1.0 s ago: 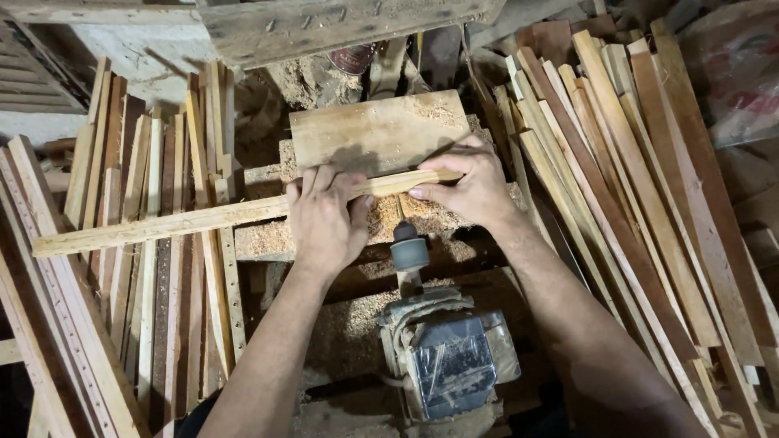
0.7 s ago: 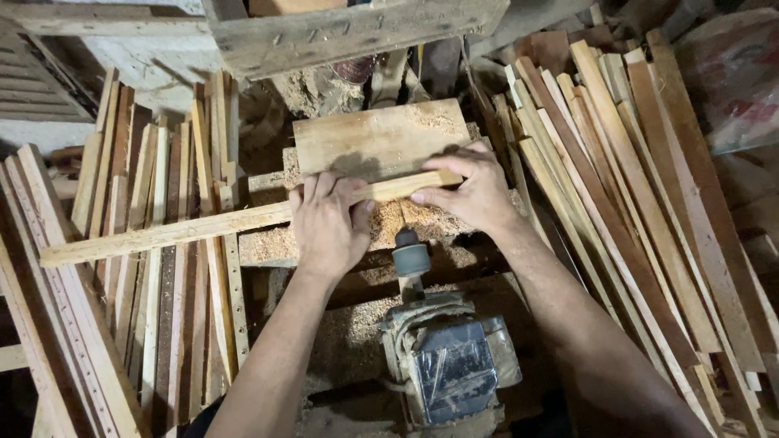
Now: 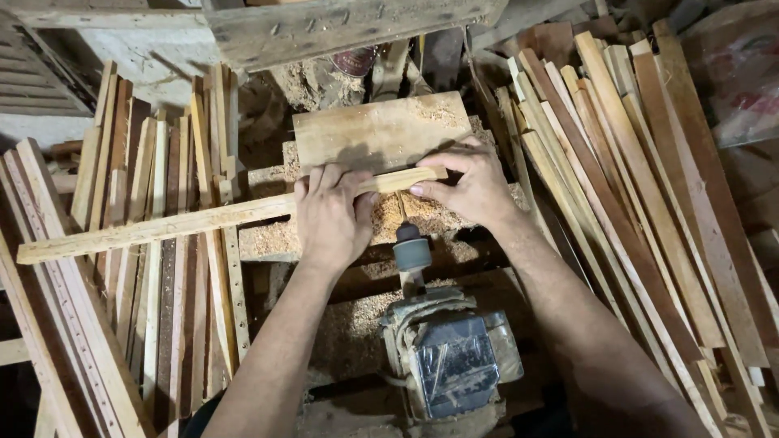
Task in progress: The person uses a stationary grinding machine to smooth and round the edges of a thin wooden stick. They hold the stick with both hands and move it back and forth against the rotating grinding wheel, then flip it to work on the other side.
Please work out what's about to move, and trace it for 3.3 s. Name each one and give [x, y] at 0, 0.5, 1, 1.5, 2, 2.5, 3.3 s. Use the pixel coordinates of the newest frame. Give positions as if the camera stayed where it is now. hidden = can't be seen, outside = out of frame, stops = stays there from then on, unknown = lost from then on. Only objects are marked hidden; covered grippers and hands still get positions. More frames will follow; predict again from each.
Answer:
long thin wooden stick: [232, 215] [231, 221] [215, 219] [217, 218] [213, 221] [198, 222] [201, 223]

